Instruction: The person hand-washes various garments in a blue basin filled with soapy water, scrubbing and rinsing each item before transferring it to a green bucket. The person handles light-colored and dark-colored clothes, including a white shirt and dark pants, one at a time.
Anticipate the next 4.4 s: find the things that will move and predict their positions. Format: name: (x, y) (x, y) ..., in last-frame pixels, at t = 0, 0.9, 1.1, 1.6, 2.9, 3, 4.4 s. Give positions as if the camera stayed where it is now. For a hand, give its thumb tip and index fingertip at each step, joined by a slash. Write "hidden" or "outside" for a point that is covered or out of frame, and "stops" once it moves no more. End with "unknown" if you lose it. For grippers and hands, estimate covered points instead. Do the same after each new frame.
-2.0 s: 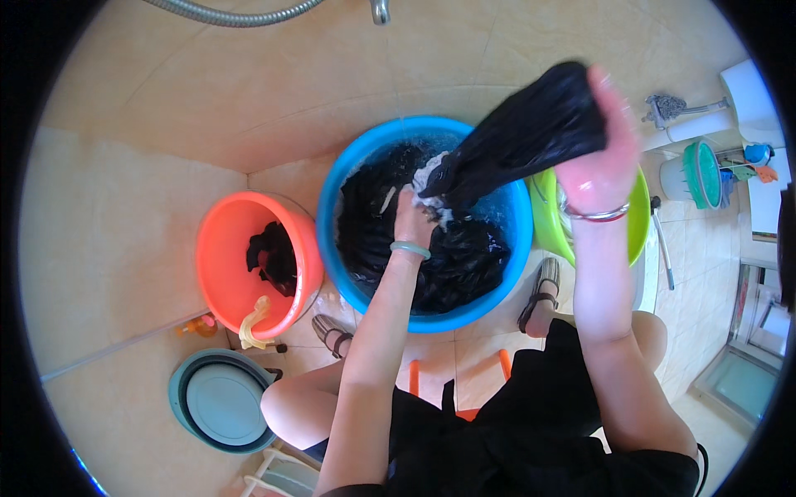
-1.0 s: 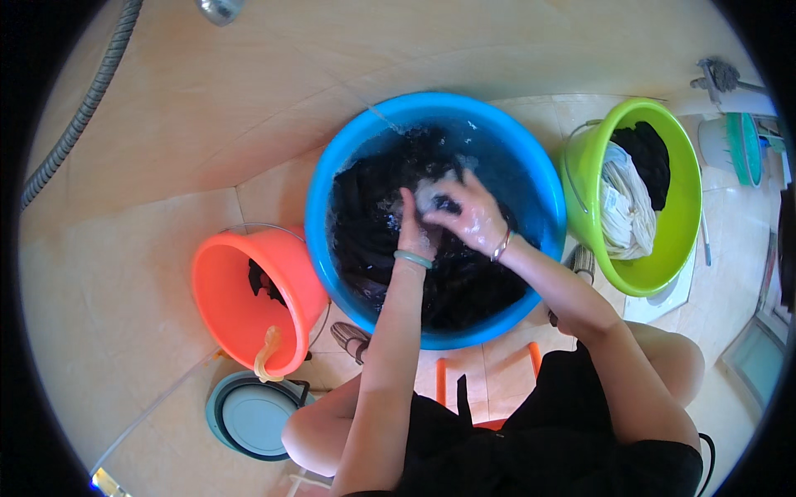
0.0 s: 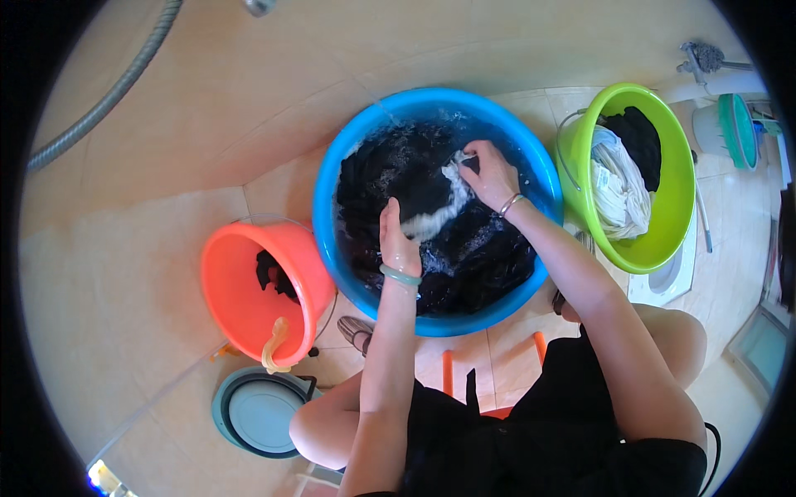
black garment with white print: (433, 205) (410, 248) (418, 226) (428, 248) (437, 270) (430, 282) (459, 179)
left hand: (391, 202)/(401, 194) (384, 194)/(413, 183) (390, 203)/(413, 189) (381, 241)/(391, 233) (360, 297)/(341, 254) (352, 306)/(330, 272) (454, 213)/(442, 190)
right hand: (460, 170)/(469, 152) (395, 336)/(394, 309) (374, 297)/(386, 283) (461, 224)/(465, 214) (518, 231)/(524, 203) (517, 227)/(520, 193) (459, 205)/(462, 191)

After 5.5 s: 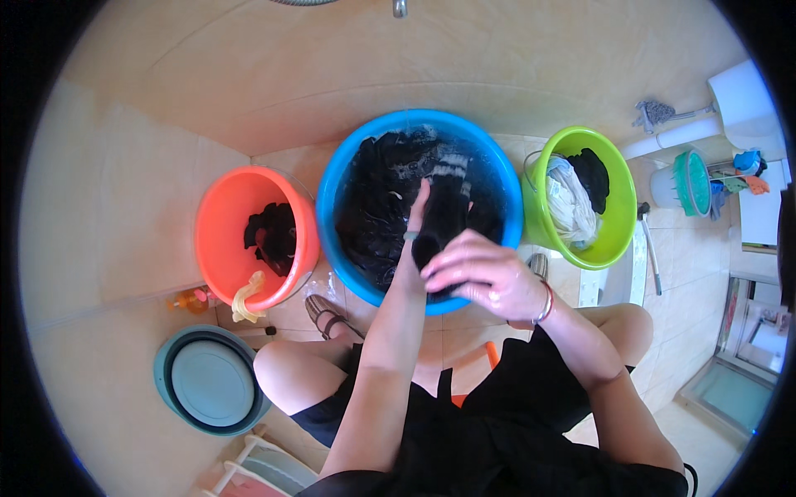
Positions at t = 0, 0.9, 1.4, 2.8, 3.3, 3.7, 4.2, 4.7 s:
black garment with white print: (445, 217) (460, 223) (451, 204) (464, 226) (471, 221) (463, 253) (446, 234) (450, 209)
left hand: (426, 179)/(461, 183) (420, 223)/(453, 208) (481, 245)/(426, 199) (417, 189)/(413, 193) (480, 240)/(495, 230) (490, 325)/(497, 319) (468, 285)/(467, 279) (432, 197)/(421, 193)
right hand: (455, 286)/(440, 279) (462, 182)/(434, 178) (437, 187)/(434, 156) (485, 210)/(480, 211) (460, 179)/(444, 191) (418, 197)/(444, 224) (401, 203)/(422, 228) (490, 158)/(469, 178)

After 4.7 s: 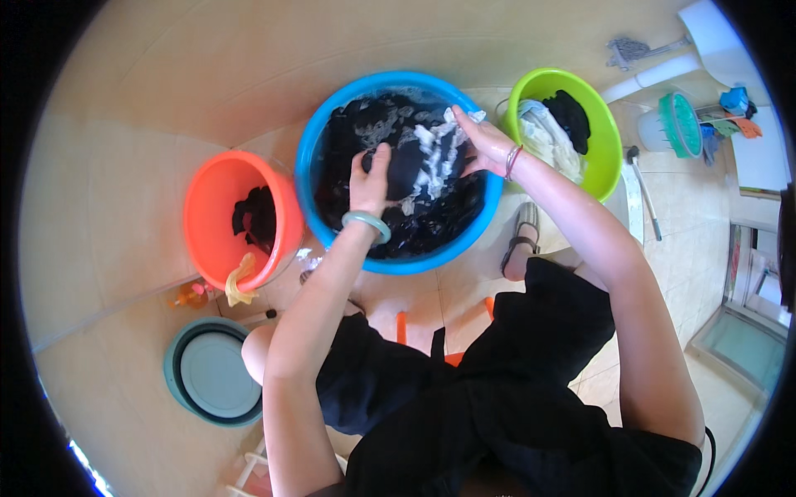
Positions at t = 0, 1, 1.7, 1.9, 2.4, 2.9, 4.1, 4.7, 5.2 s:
black garment with white print: (420, 162) (582, 142) stops
plain black garment: hidden (383, 144) (386, 152) (369, 150) (353, 152) (365, 158) (386, 141) (405, 157) (408, 141)
left hand: (397, 151)/(388, 149) (380, 155)/(347, 135) (375, 164)/(365, 151) (345, 147)/(344, 143) (328, 143)/(365, 125) (358, 154)/(376, 146) (343, 132)/(336, 132) (405, 182)/(401, 161) (400, 169)/(384, 148)
right hand: (453, 105)/(437, 129) (408, 138)/(396, 110) (392, 143)/(400, 137) (370, 133)/(375, 130) (324, 218)/(323, 188) (357, 145)/(363, 143) (442, 137)/(444, 110) (426, 165)/(422, 153) (438, 141)/(425, 115)

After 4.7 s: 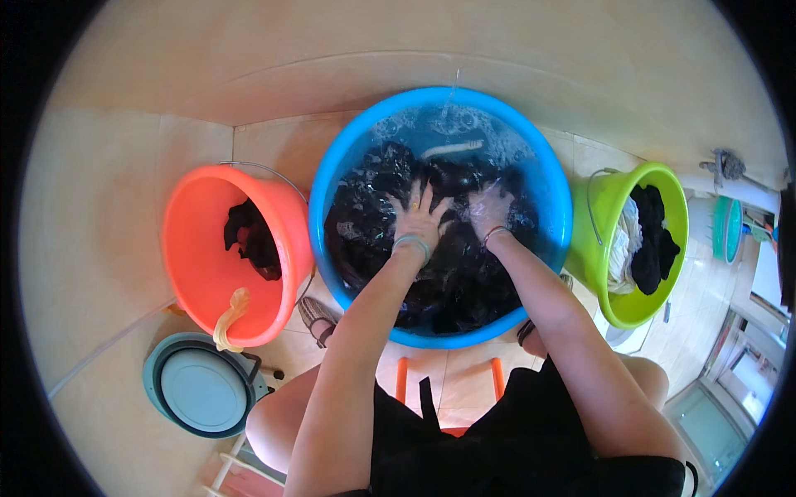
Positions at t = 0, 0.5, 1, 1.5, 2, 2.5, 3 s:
plain black garment: (450, 189) (465, 181) (513, 255) (478, 338) (499, 270) (520, 282) (486, 265)
left hand: (445, 225)/(446, 196) (449, 218)/(435, 186) (433, 215)/(479, 212) (431, 248)/(457, 235) (460, 286)/(500, 270) (538, 349)/(466, 235) (475, 285)/(479, 249)
right hand: (472, 206)/(471, 188) (503, 195)/(496, 157) (588, 308)/(611, 217) (522, 463)/(496, 471) (526, 226)/(494, 219) (522, 193)/(511, 181) (546, 194)/(515, 142)

